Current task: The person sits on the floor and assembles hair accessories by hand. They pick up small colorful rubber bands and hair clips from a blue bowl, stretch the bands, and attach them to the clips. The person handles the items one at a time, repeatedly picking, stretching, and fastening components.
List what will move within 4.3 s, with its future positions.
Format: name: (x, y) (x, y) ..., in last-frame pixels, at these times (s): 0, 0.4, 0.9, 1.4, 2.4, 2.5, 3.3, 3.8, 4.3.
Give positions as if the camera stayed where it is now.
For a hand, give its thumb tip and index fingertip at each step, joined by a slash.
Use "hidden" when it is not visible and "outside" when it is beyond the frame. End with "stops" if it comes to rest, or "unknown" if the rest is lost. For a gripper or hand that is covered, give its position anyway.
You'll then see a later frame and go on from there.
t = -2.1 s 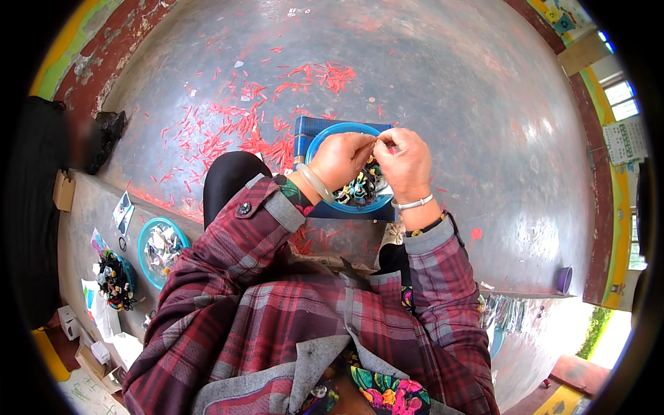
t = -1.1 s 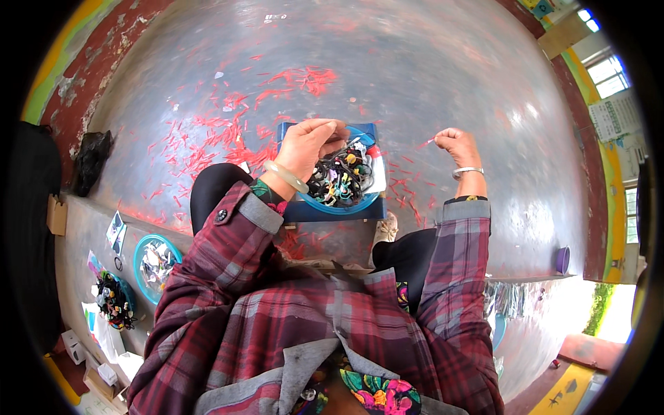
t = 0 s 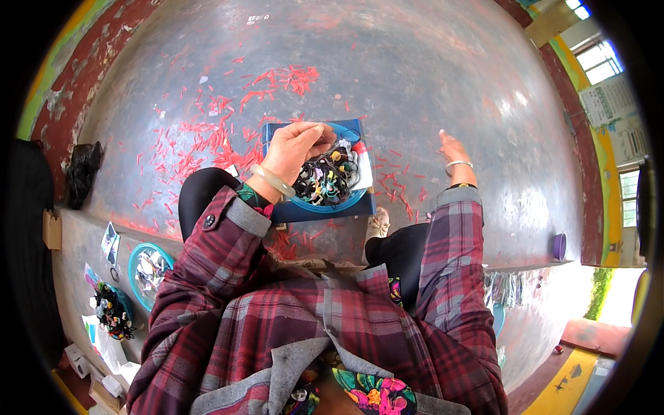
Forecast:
right hand: (431, 130)/(434, 133) (434, 126)/(427, 135) (356, 128)/(349, 122) (342, 131)/(341, 129) (351, 142)/(340, 134) (351, 142)/(340, 133) (344, 127)/(340, 117) (338, 133)/(339, 131) (352, 127)/(350, 121)

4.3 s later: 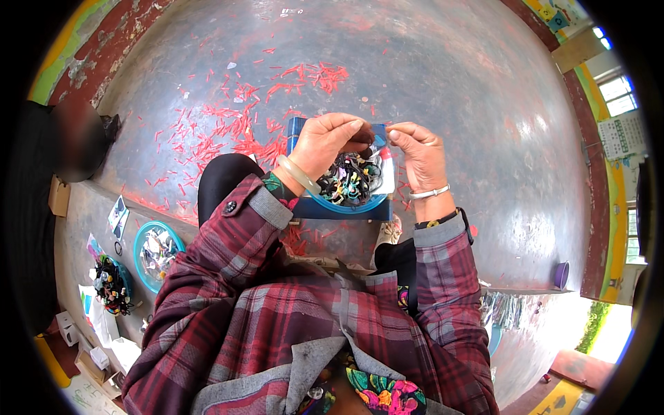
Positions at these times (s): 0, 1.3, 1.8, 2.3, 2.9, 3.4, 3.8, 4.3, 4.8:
clear plastic packet of dark hair ties: (369, 139) (369, 152) (363, 152) (386, 138) (369, 117) (376, 123) (379, 134) (377, 136) (368, 120)
left hand: (356, 123)/(368, 124) (363, 132)/(372, 134) (359, 125)/(366, 134) (371, 141)/(375, 146) (355, 122)/(363, 130) (358, 127)/(365, 138) (365, 133)/(372, 142) (365, 137)/(370, 139) (354, 124)/(362, 126)
right hand: (393, 133)/(392, 127) (380, 142)/(380, 143) (384, 136)/(379, 139) (411, 121)/(402, 125) (372, 143)/(372, 146) (380, 153)/(381, 154) (402, 124)/(392, 125) (398, 125)/(391, 127) (405, 119)/(393, 122)

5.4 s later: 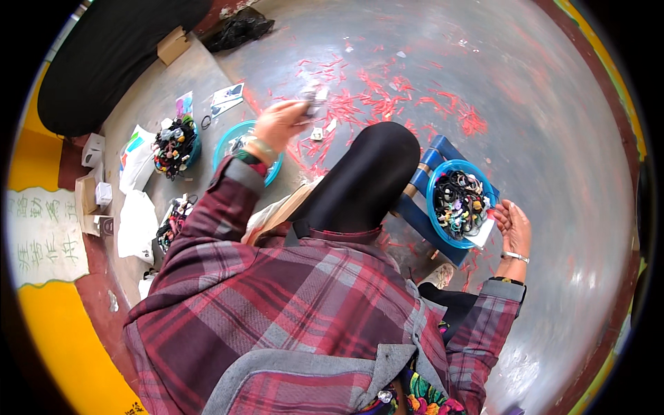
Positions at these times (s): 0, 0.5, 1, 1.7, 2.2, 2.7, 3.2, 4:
empty clear plastic bag with red seal strip: hidden hidden hidden (483, 225) (481, 224) (497, 224) (510, 202) (504, 186)
left hand: (303, 105)/(310, 105) (205, 153)/(207, 154) (224, 132)/(227, 134) (442, 250)/(433, 246) (440, 254)/(428, 250) (450, 247)/(438, 245) (500, 198)/(500, 203) (496, 194)/(491, 203)
right hand: (513, 203)/(504, 202) (509, 204)/(501, 204) (507, 204)/(500, 206) (507, 215)/(503, 224) (484, 231)/(486, 239) (501, 231)/(500, 229) (507, 217)/(502, 214) outside

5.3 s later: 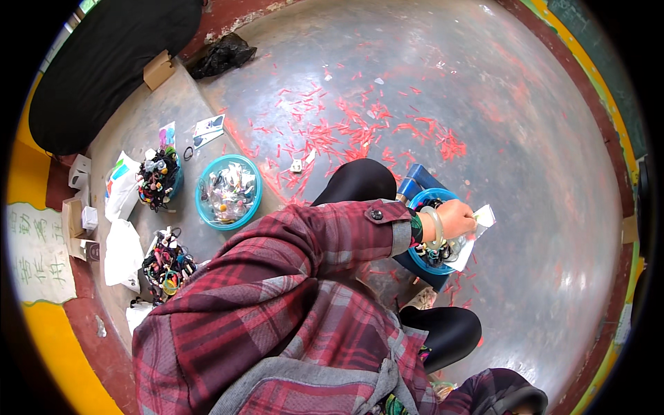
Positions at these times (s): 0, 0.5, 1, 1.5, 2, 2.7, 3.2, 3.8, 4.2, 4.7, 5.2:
empty clear plastic bag with red seal strip: (482, 219) (481, 219) (481, 217) (480, 200) (498, 192) (491, 204) stops
left hand: (473, 224)/(468, 229) (472, 224)/(469, 229) (471, 223)/(468, 226) (472, 209)/(468, 218) (489, 192)/(491, 195) (478, 201)/(478, 206) (479, 204)/(480, 209) (480, 204)/(481, 210) (479, 205)/(481, 210) (478, 205)/(477, 210) (476, 204)/(473, 207)

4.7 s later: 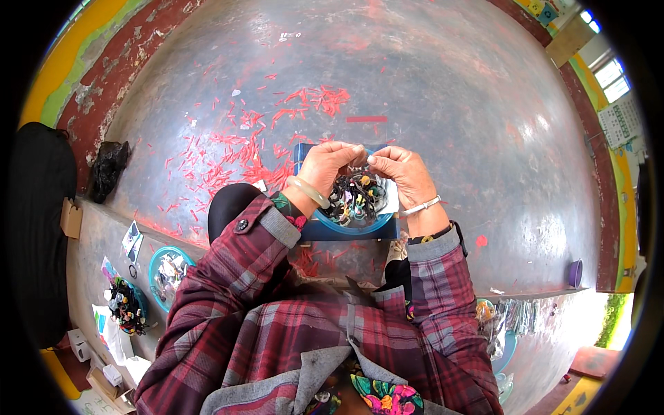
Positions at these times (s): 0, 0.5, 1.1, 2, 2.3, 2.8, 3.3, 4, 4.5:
empty clear plastic bag with red seal strip: (366, 139) (364, 137) (366, 137) (363, 137) (363, 142) (370, 143) (366, 141) (372, 146) (372, 156)
left hand: (356, 148)/(360, 151) (354, 148)/(355, 152) (357, 147)/(360, 149) (361, 154)/(367, 156) (357, 149)/(366, 155) (365, 157)/(369, 158) (358, 154)/(362, 154) (362, 156)/(365, 159) (365, 165)/(366, 165)
right hand: (373, 159)/(373, 159) (371, 160)/(370, 160) (372, 161)/(374, 163) (362, 166)/(372, 166) (379, 155)/(389, 143) (379, 159)/(379, 158) (378, 160)/(377, 160) (385, 154)/(385, 143) (381, 164)/(382, 159)

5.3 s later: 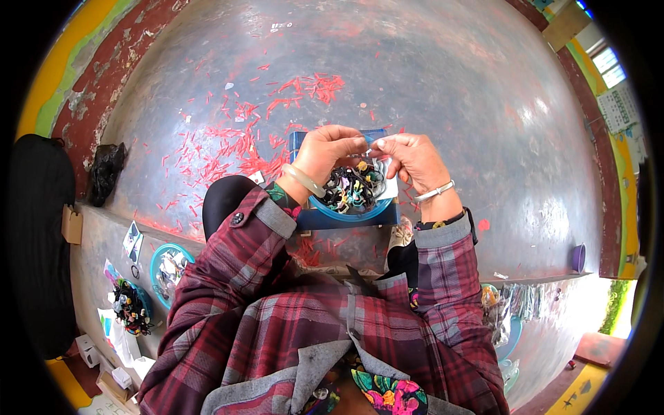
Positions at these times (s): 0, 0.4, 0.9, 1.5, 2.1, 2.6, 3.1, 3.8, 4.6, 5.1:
empty clear plastic bag with red seal strip: (368, 144) (369, 140) (365, 139) (373, 141) (370, 139) (372, 137) (372, 133) (362, 143) (344, 115) (348, 127)
left hand: (356, 136)/(359, 136) (347, 128)/(354, 131) (344, 127)/(353, 130) (350, 133)/(361, 133) (351, 132)/(362, 129) (349, 133)/(361, 131) (351, 132)/(353, 123) (357, 138)/(365, 135) (334, 111)/(336, 106) (341, 121)/(341, 118)
right hand: (383, 141)/(376, 146) (387, 136)/(376, 140) (387, 136)/(375, 141) (384, 139)/(374, 145) (387, 135)/(372, 142) (389, 133)/(373, 134) (383, 142)/(380, 136) (368, 161)/(366, 159) (369, 150)/(367, 148) (364, 165)/(366, 161)

